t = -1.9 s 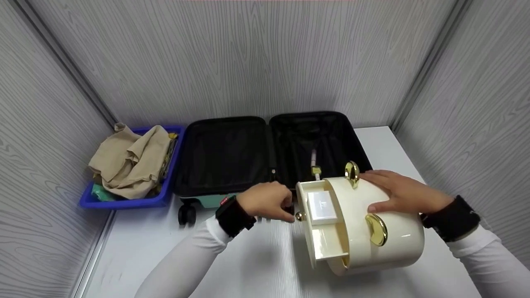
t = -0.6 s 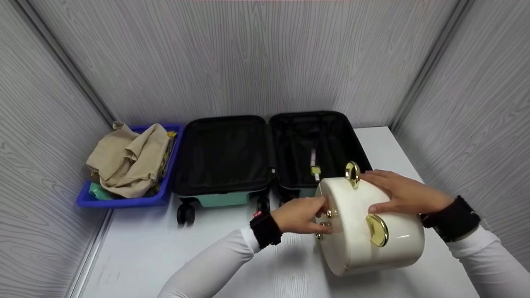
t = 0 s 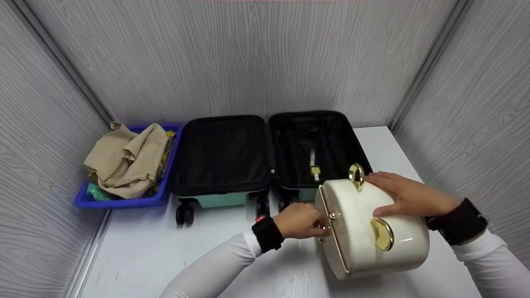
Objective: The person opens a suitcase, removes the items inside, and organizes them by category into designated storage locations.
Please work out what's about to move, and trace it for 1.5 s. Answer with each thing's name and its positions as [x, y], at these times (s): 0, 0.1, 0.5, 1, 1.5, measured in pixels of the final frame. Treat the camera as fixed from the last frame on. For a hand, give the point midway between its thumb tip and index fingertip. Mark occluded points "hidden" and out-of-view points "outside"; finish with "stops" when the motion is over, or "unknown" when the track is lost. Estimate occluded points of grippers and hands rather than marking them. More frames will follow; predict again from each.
left hand: [321, 228] [319, 229] [305, 230] [295, 233] unknown

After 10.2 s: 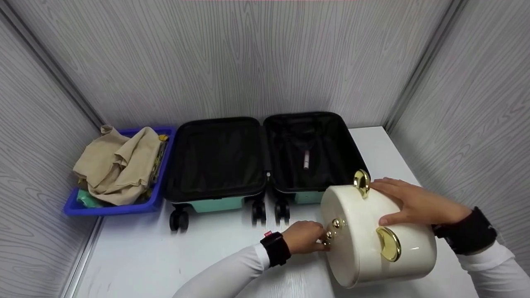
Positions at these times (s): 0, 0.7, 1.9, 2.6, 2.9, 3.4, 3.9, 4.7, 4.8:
left hand: [321, 244] [329, 243] [331, 237] [329, 235] [329, 235] [313, 242] [302, 243] [307, 195] [308, 183]
right hand: [370, 199] [379, 199] stops

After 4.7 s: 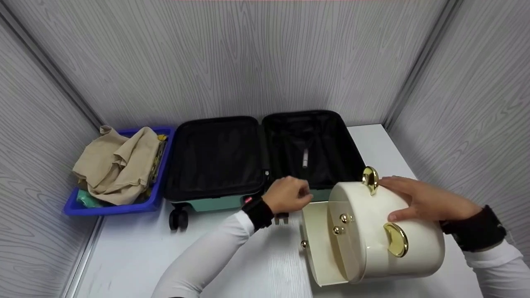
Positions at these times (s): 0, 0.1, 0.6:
left hand: [305, 193] [306, 181] unknown

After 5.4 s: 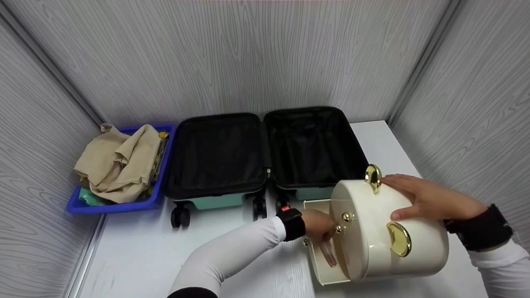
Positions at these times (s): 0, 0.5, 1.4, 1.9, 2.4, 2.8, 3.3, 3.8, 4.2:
cream cosmetic organizer with drawers and gold ears: [384, 228] [384, 228] [386, 228] [388, 227] [388, 227] [389, 228] [395, 232] [407, 235] hidden
left hand: [315, 233] [304, 223] [309, 241] [323, 238] [330, 237] [330, 237] [338, 243] [352, 249] unknown
right hand: [380, 195] [381, 194] [381, 195] [380, 194] [379, 194] [382, 194] [383, 190] [393, 182] unknown

